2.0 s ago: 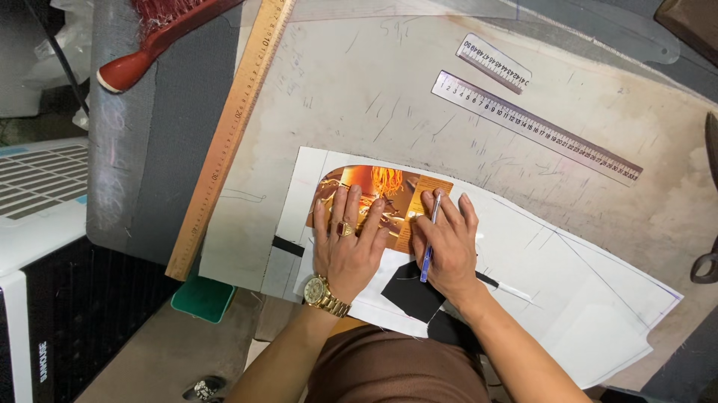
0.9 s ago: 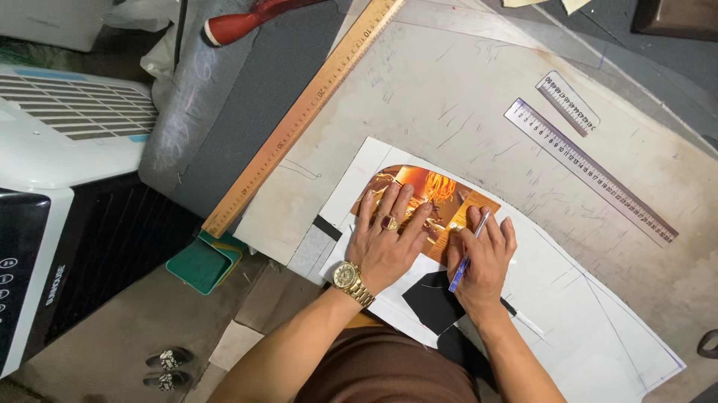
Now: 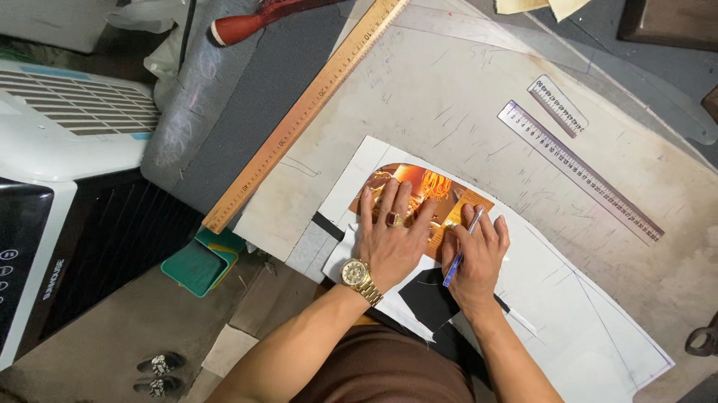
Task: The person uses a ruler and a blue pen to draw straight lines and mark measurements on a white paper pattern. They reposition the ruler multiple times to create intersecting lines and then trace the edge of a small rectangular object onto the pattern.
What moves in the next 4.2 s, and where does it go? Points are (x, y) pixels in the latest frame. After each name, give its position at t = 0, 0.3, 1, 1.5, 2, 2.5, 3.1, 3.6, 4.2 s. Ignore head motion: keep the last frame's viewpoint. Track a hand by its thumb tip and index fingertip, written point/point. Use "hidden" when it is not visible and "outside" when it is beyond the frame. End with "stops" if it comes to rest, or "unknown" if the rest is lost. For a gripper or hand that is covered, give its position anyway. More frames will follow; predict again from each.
orange printed curved card template: (421, 207) (420, 206) (408, 216) (406, 217) (410, 218) (415, 209) stops
blue pen: (463, 246) (460, 246) (404, 165) (376, 168) (380, 166) (453, 162) (487, 174) (470, 172) (442, 165)
right hand: (448, 234)/(450, 229) (446, 233)/(449, 228) (382, 176)/(379, 176) (357, 176)/(372, 183) (356, 177)/(374, 183) (427, 172)/(431, 171) (462, 179)/(463, 179) (451, 178)/(450, 175) (428, 168)/(421, 165)

